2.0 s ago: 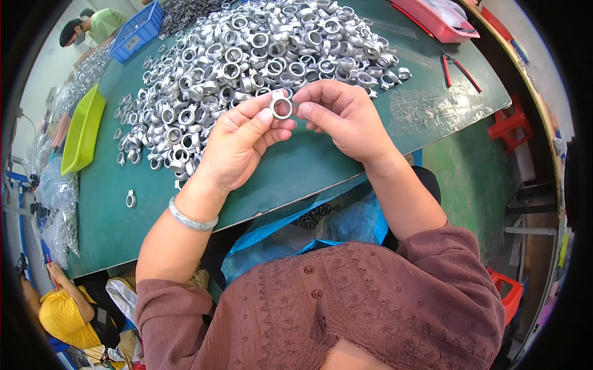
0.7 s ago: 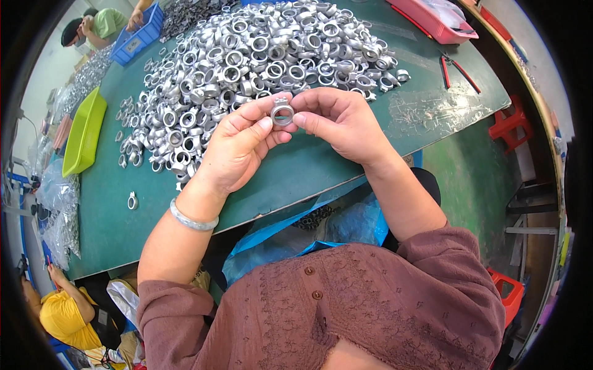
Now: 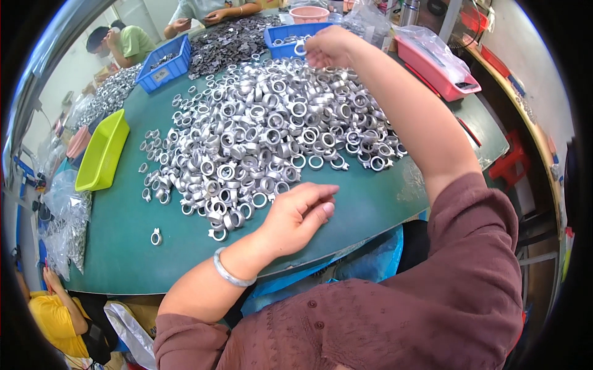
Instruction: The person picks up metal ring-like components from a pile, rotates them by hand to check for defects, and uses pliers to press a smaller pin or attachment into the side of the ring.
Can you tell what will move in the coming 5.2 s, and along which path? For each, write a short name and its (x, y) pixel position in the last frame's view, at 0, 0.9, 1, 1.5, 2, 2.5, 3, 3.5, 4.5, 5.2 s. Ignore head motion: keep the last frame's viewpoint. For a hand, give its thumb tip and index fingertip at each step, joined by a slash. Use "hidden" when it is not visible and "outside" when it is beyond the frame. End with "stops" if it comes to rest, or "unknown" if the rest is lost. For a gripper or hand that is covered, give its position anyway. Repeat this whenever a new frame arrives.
silver metal ring with lug: (338, 163) (338, 163) (338, 163) (328, 160) (309, 177) (313, 180) (314, 180) (313, 182) (313, 178) (312, 175)
left hand: (325, 207)/(333, 189) (316, 193)/(325, 185) (313, 189)/(321, 181) (303, 178)/(309, 171) (308, 180)/(312, 165) (314, 190)/(308, 156) (314, 193)/(308, 156) (314, 194)/(307, 157) (312, 187)/(309, 159) (302, 177)/(310, 155)
right hand: (299, 49)/(302, 52) (339, 86)/(333, 80) (342, 121)/(337, 113) (322, 152)/(329, 149) (317, 190)/(314, 185) (320, 189)/(316, 174) (321, 189)/(315, 171) (324, 189)/(310, 173) (322, 187)/(315, 170) (324, 182)/(318, 167)

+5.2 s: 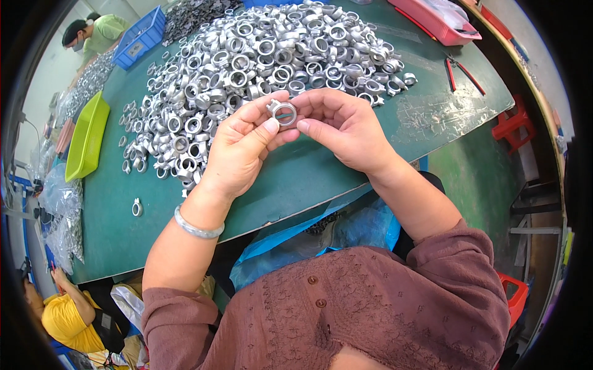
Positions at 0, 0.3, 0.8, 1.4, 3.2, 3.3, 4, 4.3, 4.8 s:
silver metal ring with lug: (284, 113) (282, 113) (287, 118) stops
left hand: (275, 118)/(284, 94) (264, 111)/(283, 94) (268, 111)/(283, 105) (268, 110)/(281, 123) (271, 116)/(281, 99) (272, 116)/(282, 98) (269, 117)/(283, 96) (270, 118)/(284, 97) (273, 120)/(286, 97)
right hand: (302, 123)/(293, 105) (302, 122)/(294, 106) (299, 129)/(291, 105) (302, 123)/(294, 124) (301, 125)/(293, 131) (301, 125)/(293, 132) (296, 132)/(295, 134) (296, 135)/(294, 134) (297, 128)/(293, 125)

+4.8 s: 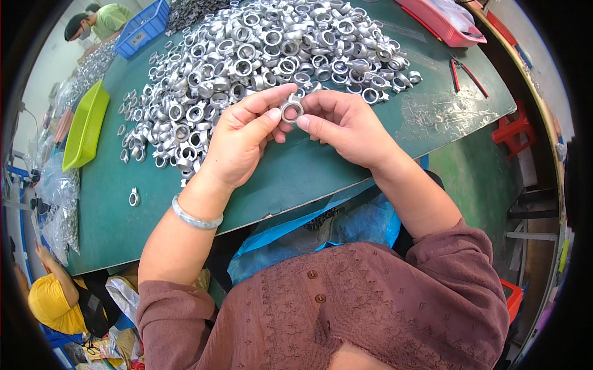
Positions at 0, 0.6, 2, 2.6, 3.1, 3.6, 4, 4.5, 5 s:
silver metal ring with lug: (292, 111) (294, 114) (272, 129) (266, 124) (271, 123) (273, 121) (273, 120) (279, 129) (287, 122)
silver metal ring with lug: hidden hidden (286, 65) (279, 100) (283, 101) (284, 102) (287, 100) (312, 92) (435, 86)
left hand: (278, 110)/(291, 88) (284, 114)/(291, 102) (281, 108)/(288, 102) (266, 95)/(283, 101) (269, 100)/(286, 95) (271, 104)/(286, 93) (272, 103)/(286, 91) (281, 109)/(297, 98) (266, 96)/(297, 97)
right hand: (301, 120)/(297, 117) (304, 118)/(303, 119) (294, 73)/(288, 59) (293, 115)/(292, 92) (296, 110)/(295, 95) (298, 110)/(297, 94) (297, 111)/(295, 89) (313, 108)/(314, 89) (433, 88)/(441, 88)

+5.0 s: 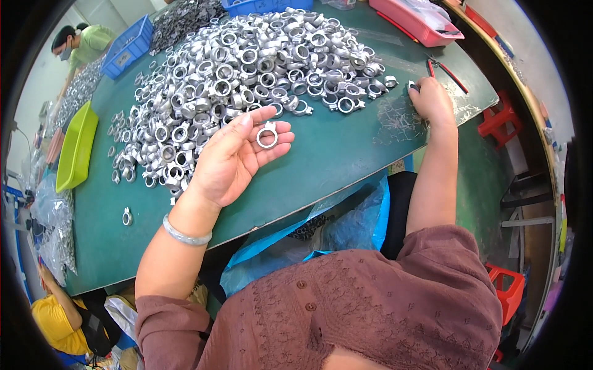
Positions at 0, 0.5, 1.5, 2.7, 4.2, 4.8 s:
silver metal ring with lug: (267, 137) (273, 134) (280, 128) (285, 136) hidden hidden
silver metal ring with lug: hidden hidden hidden hidden (301, 108) (278, 131)
left hand: (245, 114)/(276, 112) (242, 112)/(277, 106) (264, 130)/(279, 119) (282, 153)/(286, 141) (287, 160)/(287, 150) (277, 142)/(278, 117)
right hand: (411, 90)/(419, 89) (300, 135)/(298, 116) (288, 135)/(293, 112) (308, 120)/(302, 93) (312, 113)/(308, 108) (285, 140)/(281, 135)

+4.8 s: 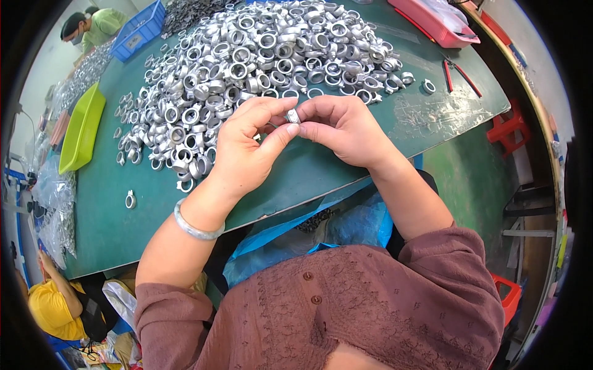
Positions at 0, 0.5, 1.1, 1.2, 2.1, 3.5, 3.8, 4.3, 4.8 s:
left hand: (291, 129)/(294, 104) (299, 131)/(291, 95) (297, 134)/(296, 109) (297, 134)/(295, 108) (292, 131)/(297, 109) (277, 112)/(287, 100) (277, 111)/(288, 93) (280, 112)/(287, 86) (278, 111)/(286, 88)
right hand: (300, 128)/(296, 122) (302, 124)/(298, 113) (305, 130)/(297, 117) (309, 128)/(297, 120) (313, 108)/(307, 113) (307, 118)/(303, 122) (305, 122)/(306, 116) (301, 130)/(306, 102) (301, 127)/(306, 94)

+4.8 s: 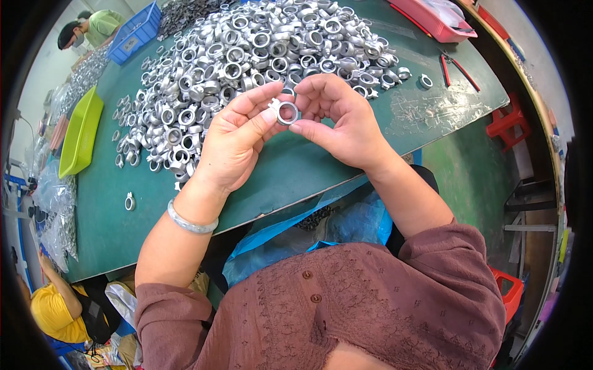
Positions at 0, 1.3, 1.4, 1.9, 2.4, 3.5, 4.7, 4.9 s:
silver metal ring with lug: (285, 112) (273, 111) (273, 111) (272, 111) (271, 110) (290, 103) (283, 116) (285, 115)
left hand: (272, 109)/(280, 86) (259, 100)/(277, 84) (259, 100)/(277, 84) (258, 101)/(274, 86) (256, 99)/(273, 83) (285, 116)/(287, 104) (289, 131)/(282, 98) (290, 132)/(284, 101)
right hand: (296, 125)/(300, 92) (297, 125)/(298, 116) (297, 124)/(297, 117) (295, 129)/(286, 119) (301, 118)/(298, 109) (304, 110)/(297, 81) (297, 127)/(291, 105) (297, 124)/(295, 107)

